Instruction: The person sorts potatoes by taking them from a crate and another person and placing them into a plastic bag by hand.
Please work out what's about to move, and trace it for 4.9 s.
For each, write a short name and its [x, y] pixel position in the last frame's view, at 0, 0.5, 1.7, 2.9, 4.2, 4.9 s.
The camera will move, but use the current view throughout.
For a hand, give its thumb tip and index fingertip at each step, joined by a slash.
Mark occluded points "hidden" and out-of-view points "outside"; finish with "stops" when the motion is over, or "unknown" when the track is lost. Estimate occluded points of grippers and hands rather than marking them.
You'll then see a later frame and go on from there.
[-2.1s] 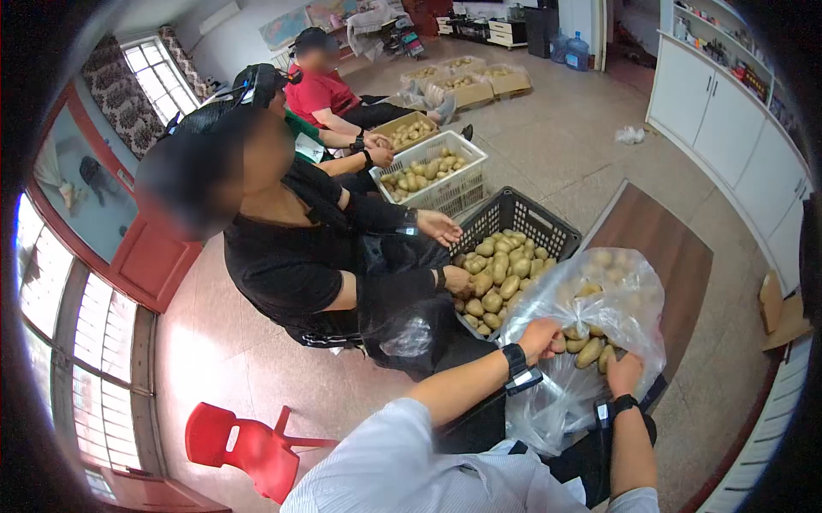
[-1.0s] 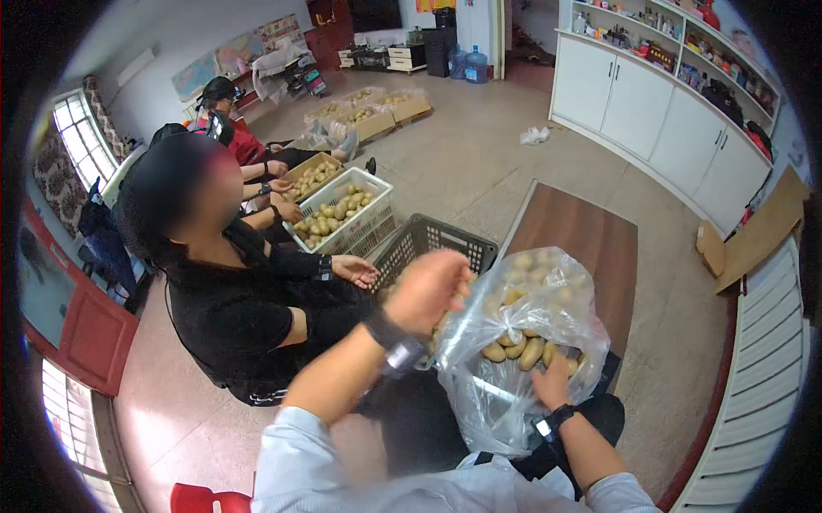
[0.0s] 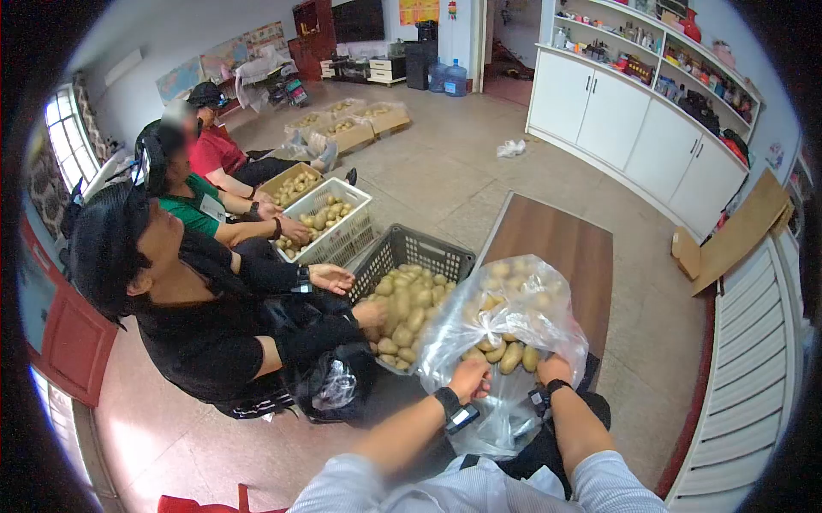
yellow potato: hidden [553, 365] [492, 376] [394, 327] hidden hidden
yellow potato: hidden hidden [556, 366] [548, 358] [547, 363] [474, 352]
left hand: [489, 368]/[489, 369] [477, 367]/[478, 373] [490, 363]/[493, 369] [402, 328]/[388, 322] [402, 332]/[384, 326] [462, 329]/[467, 338]
right hand: [541, 361]/[550, 358] [526, 382]/[535, 364] [490, 382]/[503, 362] [544, 367]/[551, 361] [541, 368]/[556, 357] [485, 346]/[479, 341]

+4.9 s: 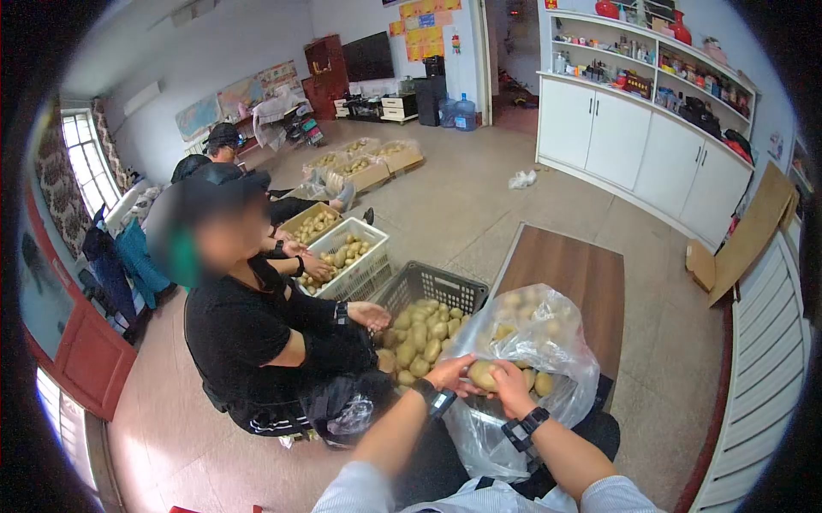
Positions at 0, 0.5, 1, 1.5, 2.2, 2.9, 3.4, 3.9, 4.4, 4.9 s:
yellow potato: [483, 376] [458, 351] [411, 349] hidden hidden hidden hidden hidden hidden hidden
yellow potato: [543, 383] [545, 385] [541, 388] [537, 392] [523, 385] [449, 360] [419, 357] [409, 345] hidden hidden
yellow potato: [527, 378] [527, 378] [527, 378] [527, 378] [527, 378] [527, 378] [518, 382] [509, 387] [510, 392] [511, 397]
left hand: [473, 355]/[478, 364] [448, 342]/[458, 346] [428, 357]/[418, 348] [420, 356]/[410, 352] [439, 348]/[441, 352] [445, 349]/[450, 356] [425, 362]/[413, 357] [416, 357]/[412, 363] [437, 349]/[441, 349] [450, 355]/[452, 356]
right hand: [494, 370]/[489, 366] [515, 381]/[521, 371] [534, 398]/[541, 376] [534, 405]/[542, 386] [518, 385]/[519, 386] [497, 388]/[503, 377] [512, 386]/[512, 374] [512, 392]/[512, 381] [513, 402]/[510, 394] [513, 406]/[515, 390]

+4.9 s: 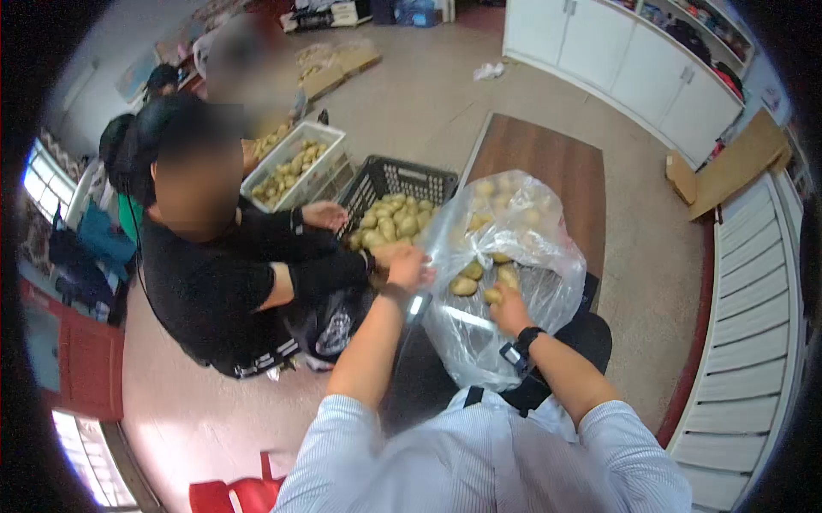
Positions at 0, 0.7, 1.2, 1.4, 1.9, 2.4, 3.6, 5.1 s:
yellow potato: [493, 295] [447, 273] [405, 251] [397, 253] [381, 254] hidden hidden hidden
yellow potato: [509, 277] [509, 277] [506, 273] [505, 271] [502, 289] [504, 300] [416, 253] hidden
left hand: [422, 250]/[424, 252] [447, 262]/[451, 260] [393, 242]/[401, 249] [409, 257]/[394, 251] [395, 260]/[386, 263] [401, 246]/[405, 247] [407, 243]/[416, 249] [425, 245]/[425, 246]
right hand: [496, 305]/[497, 287] [456, 265]/[458, 271] [502, 291]/[505, 273] [505, 295]/[504, 273] [507, 298]/[504, 282] [501, 309]/[504, 289] [482, 227]/[473, 237] [511, 327]/[520, 320]

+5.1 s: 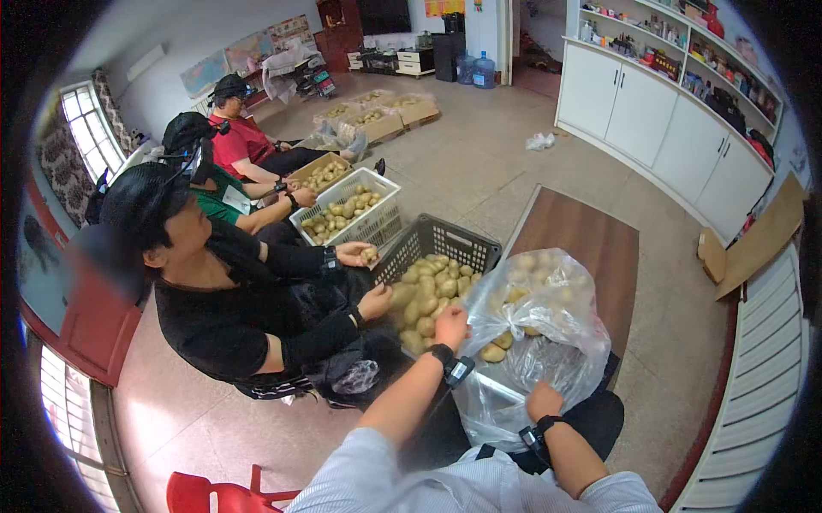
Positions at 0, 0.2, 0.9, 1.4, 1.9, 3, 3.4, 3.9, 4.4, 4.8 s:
yellow potato: [492, 353] [492, 353] [492, 353] [492, 353] [492, 353] [485, 362] [490, 369] [485, 342] [455, 312] [422, 312]
left hand: [465, 310]/[464, 311] [479, 326]/[481, 331] [486, 341]/[481, 338] [483, 316]/[482, 314] [487, 317]/[484, 305] [470, 317]/[474, 320] [471, 319]/[474, 323] [478, 325]/[486, 336] [447, 300]/[459, 307] [417, 305]/[419, 304]
right hand: [531, 396]/[540, 391] [530, 400]/[533, 401] [532, 414]/[533, 415] [519, 336]/[524, 317] [551, 281]/[563, 280] [491, 371]/[486, 364] [496, 377]/[489, 367] [485, 346]/[485, 349] [504, 351]/[507, 335] [506, 354]/[503, 342]

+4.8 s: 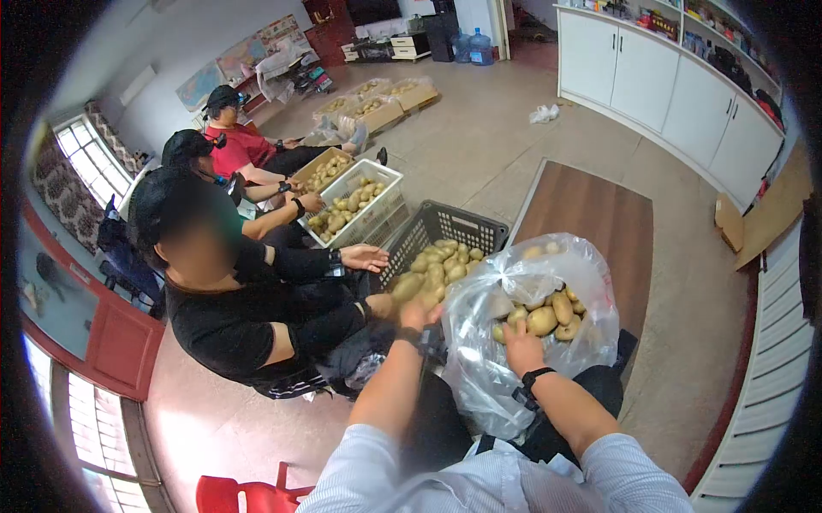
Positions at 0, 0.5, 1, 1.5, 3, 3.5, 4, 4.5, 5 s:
yellow potato: [498, 332] [511, 352] [508, 324] [467, 304] hidden hidden hidden hidden hidden
large yellow potato: [541, 321] [541, 321] [541, 321] [541, 321] [530, 331] [519, 347] [516, 343] [489, 336] [471, 310]
left hand: [422, 296]/[425, 294] [437, 307]/[421, 302] [457, 292]/[463, 297] [463, 295]/[473, 301] [425, 296]/[429, 295] [445, 298]/[448, 298] [461, 302]/[462, 304] [488, 312]/[491, 322] [460, 288]/[475, 300]
right hand: [513, 342]/[510, 329] [519, 357]/[520, 349] [507, 321]/[509, 330] [503, 330]/[509, 325] [534, 350]/[531, 326] [528, 362]/[527, 339] [520, 343]/[524, 334] [507, 318]/[495, 330] [511, 328]/[509, 333]

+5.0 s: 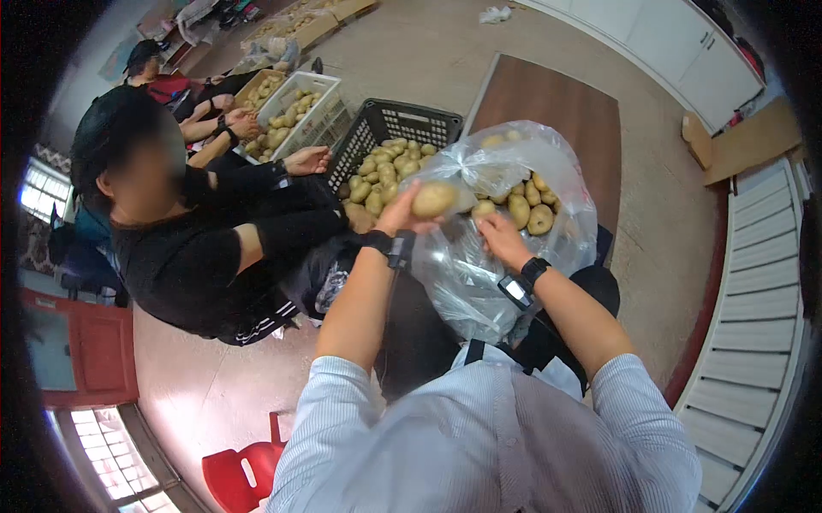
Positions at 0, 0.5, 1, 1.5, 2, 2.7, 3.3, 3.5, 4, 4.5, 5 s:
large yellow potato: [434, 199] [390, 190] [381, 192] [372, 180] [372, 180] [372, 180] hidden hidden hidden hidden hidden
yellow potato: [519, 210] [516, 208] [509, 225] [501, 229] [499, 240] [488, 226] [454, 217] [440, 203] [387, 196] [373, 204] hidden
brownish spotted potato: [541, 219] [541, 219] [541, 219] [541, 219] [541, 219] [541, 219] [541, 219] [535, 215] [519, 237] [513, 239] [509, 240]
left hand: [416, 180]/[435, 192] [367, 184]/[386, 189] [390, 205]/[368, 195] [374, 203]/[367, 206] [398, 190]/[401, 191] [439, 201]/[439, 203] [447, 197]/[450, 206] [427, 186]/[435, 195] [376, 190]/[385, 191] [369, 201]/[368, 197] [400, 193]/[402, 192]
right hand: [480, 220]/[477, 227] [515, 224]/[520, 201] [512, 234]/[515, 216] [506, 243]/[510, 225] [510, 252]/[506, 233] [480, 240]/[480, 232] [505, 223]/[513, 211] [526, 223]/[534, 206] [520, 245]/[518, 225] [515, 248]/[515, 225] [502, 244]/[509, 230]

